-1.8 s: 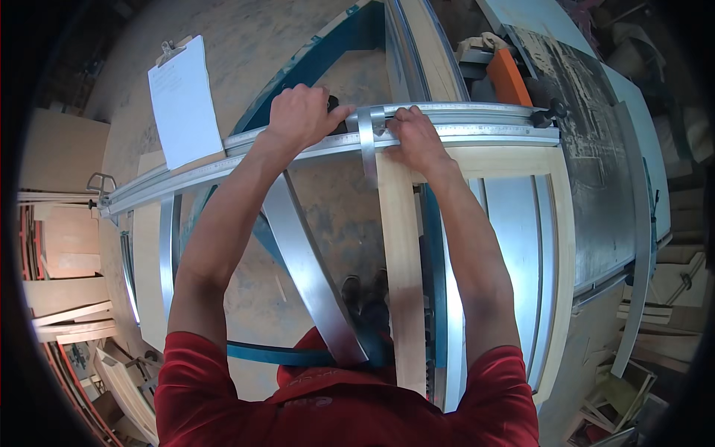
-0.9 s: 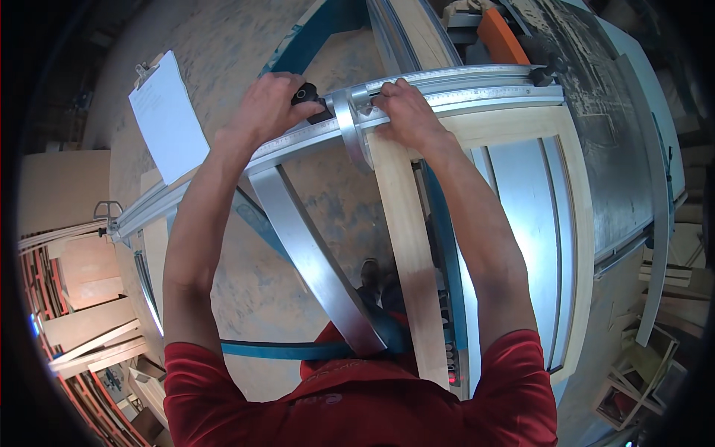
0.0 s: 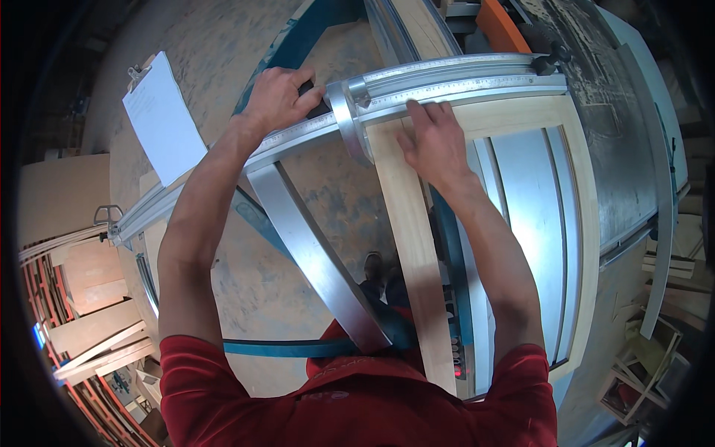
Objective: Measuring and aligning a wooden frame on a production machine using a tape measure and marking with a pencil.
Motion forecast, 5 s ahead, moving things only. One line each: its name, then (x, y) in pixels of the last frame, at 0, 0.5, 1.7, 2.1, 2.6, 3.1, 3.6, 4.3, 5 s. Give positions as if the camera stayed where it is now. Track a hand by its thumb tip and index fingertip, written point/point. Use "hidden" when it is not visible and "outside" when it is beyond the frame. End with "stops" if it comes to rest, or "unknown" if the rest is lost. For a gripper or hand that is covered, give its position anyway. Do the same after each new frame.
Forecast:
green and silver tape measure: hidden (527, 324) (527, 324) (527, 324) (527, 324) (523, 334) (523, 337) (485, 433) (422, 433)
wooden push block with raised edges: hidden hidden outside outside outside outside outside outside (535, 420)
rectangular wooden frame: (494, 235) (501, 238) (531, 328) (527, 362) (521, 351) (517, 304) stops
black locking knob: (303, 87) (326, 78) (382, 362) stops
left hand: (317, 90)/(302, 90) (329, 81)/(315, 79) (455, 412)/(459, 398) outside/(486, 443) outside/(493, 445) (529, 403)/(532, 392) (521, 397)/(526, 385) outside (446, 440)/(444, 441)
right hand: (403, 135)/(409, 106) (395, 189)/(412, 157) outside outside outside (525, 439)/(530, 436) (515, 443)/(527, 436) outside (568, 391)/(583, 383)

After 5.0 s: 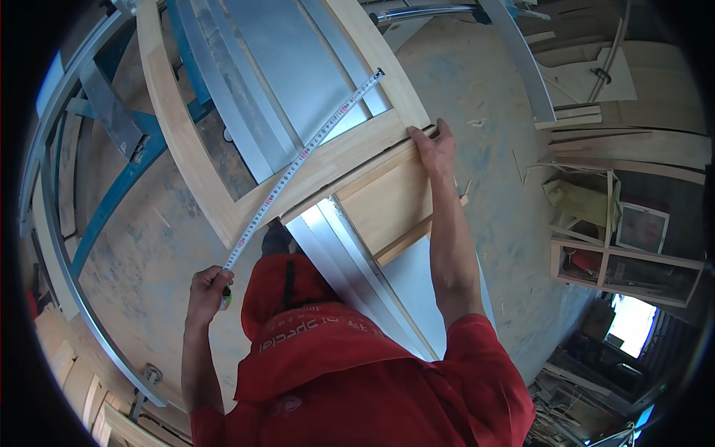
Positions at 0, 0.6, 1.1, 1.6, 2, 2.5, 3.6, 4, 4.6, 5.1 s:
green and silver tape measure: (223, 296) (240, 283) (219, 276) (226, 256) (249, 290) (237, 286) (222, 294) (236, 284) (229, 272) (238, 289)
wooden push block with raised edges: (385, 199) (396, 210) (389, 209) (437, 186) (467, 217) (464, 215) (445, 203) (429, 203) (422, 200) (409, 197)
left hand: (226, 272)/(230, 282) (251, 259)/(252, 270) (218, 246)/(224, 254) (231, 223)/(242, 230) (246, 264)/(258, 270) (228, 264)/(242, 270) (226, 272)/(238, 277) (256, 253)/(259, 271) (251, 240)/(247, 254) (259, 256)/(257, 267)
right hand: (412, 129)/(441, 122) (418, 151)/(445, 130) (404, 162)/(438, 139) (388, 159)/(404, 133) (413, 184)/(427, 162) (406, 177)/(422, 153) (407, 169)/(419, 148) (394, 168)/(404, 144) (389, 165)/(406, 146) (394, 157)/(415, 136)

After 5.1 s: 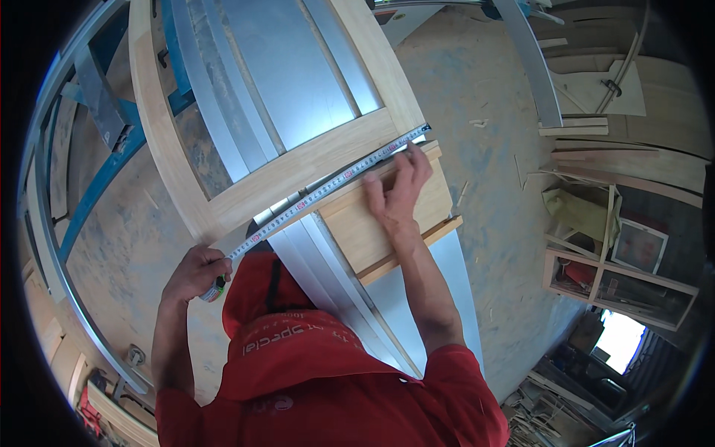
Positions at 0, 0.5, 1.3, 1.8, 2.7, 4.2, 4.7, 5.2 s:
green and silver tape measure: (212, 287) (205, 280) (229, 286) (195, 278) (188, 273) (203, 291) stops
left hand: (226, 263)/(225, 273) (218, 252)/(216, 265) (225, 254)/(232, 266) (202, 247)/(200, 257) (201, 241)/(201, 251) (173, 289)/(179, 293) stops
right hand: (370, 171)/(395, 150) (420, 137)/(436, 128) (402, 135)/(433, 131) (388, 146)/(425, 130) (413, 117)/(412, 122) (388, 153)/(400, 156) (385, 156)/(396, 159) (382, 157)/(391, 163)

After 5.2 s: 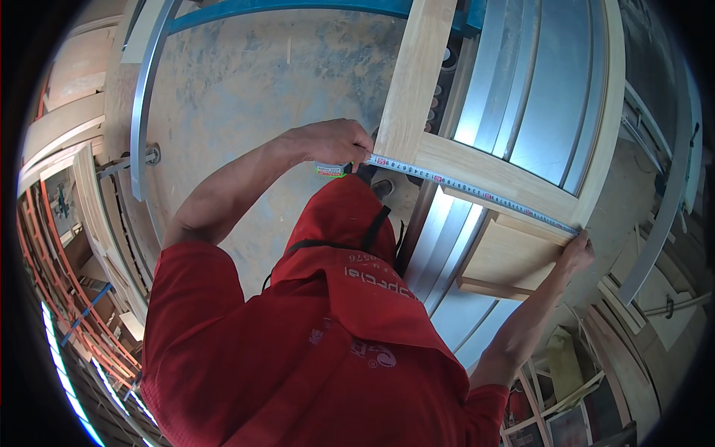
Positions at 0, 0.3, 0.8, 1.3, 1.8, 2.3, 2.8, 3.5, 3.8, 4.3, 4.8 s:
green and silver tape measure: (331, 168) (333, 169) (333, 170) (334, 171) (333, 172) (339, 167) (389, 152) (544, 71) stops
wooden push block with raised edges: (509, 255) (509, 255) (509, 255) (509, 255) (509, 255) (509, 255) (509, 255) (513, 230) (516, 228) (532, 232) (516, 233)
left hand: (363, 157)/(359, 165) (361, 159)/(356, 169) (358, 164)/(355, 168) (355, 169)/(354, 173) (353, 176)/(353, 177) (368, 172)/(366, 173) (472, 155)/(459, 157) (597, 203)/(605, 196) (596, 201)/(604, 197) (601, 205)/(611, 202) unknown
right hand: (585, 230)/(578, 234) (583, 233)/(577, 236) (582, 234)/(576, 235) (581, 238)/(578, 233) (578, 239)/(575, 237) (582, 242)/(578, 240) (601, 227)/(595, 226) (608, 221)/(601, 220) (614, 224)/(608, 222) (623, 244)/(624, 244) (586, 287)/(587, 288)

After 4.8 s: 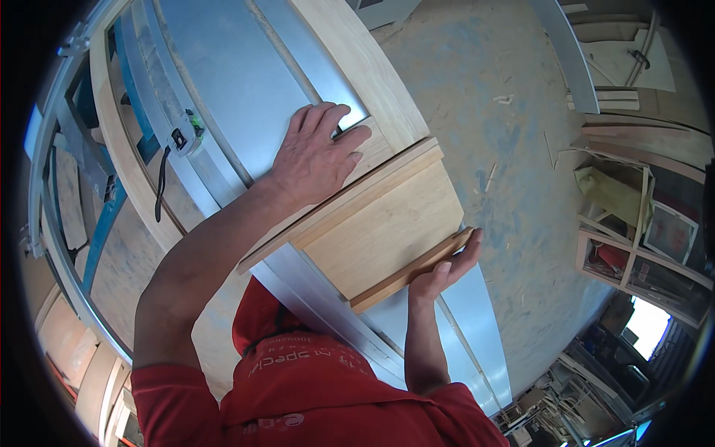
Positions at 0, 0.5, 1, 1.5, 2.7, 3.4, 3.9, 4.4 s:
green and silver tape measure: (185, 134) (185, 134) (185, 134) (234, 235) (184, 300) (203, 314) (203, 306) (201, 306)
wooden push block with raised edges: (374, 229) (370, 220) (392, 235) stops
right hand: (444, 260)/(479, 233) (445, 257)/(480, 227) (456, 316)/(495, 297) (298, 335)/(297, 312) (389, 161)/(396, 151) (380, 180)/(385, 175) (366, 201)/(368, 196) (359, 210)/(359, 203)

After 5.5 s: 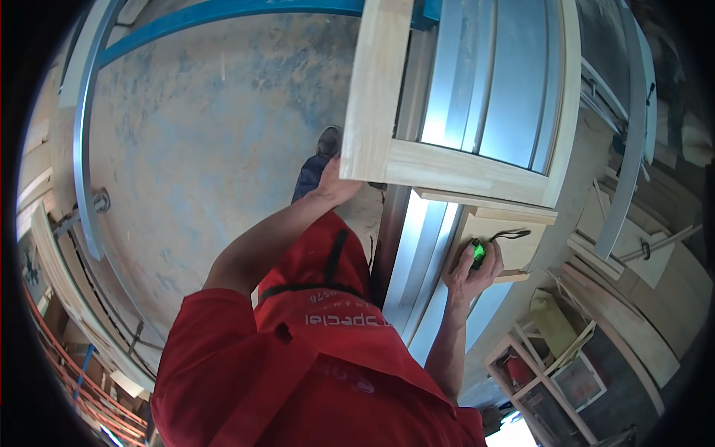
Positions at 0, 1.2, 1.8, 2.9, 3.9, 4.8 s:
green and silver tape measure: (477, 254) (535, 230) (539, 228) (526, 335) (553, 299) (553, 299)
rectangular wooden frame: (475, 69) (475, 69) (475, 69) (541, 42) (547, 80) (554, 93)
left hand: (360, 166)/(371, 157) outside (374, 13)/(389, 14) (511, 266)/(516, 236) (531, 253)/(565, 213) (522, 271)/(544, 243)
right hand: (472, 253)/(490, 247) (521, 217)/(544, 209) (528, 216)/(549, 209) (518, 334)/(537, 324) (583, 265)/(593, 256) (576, 260)/(582, 252)

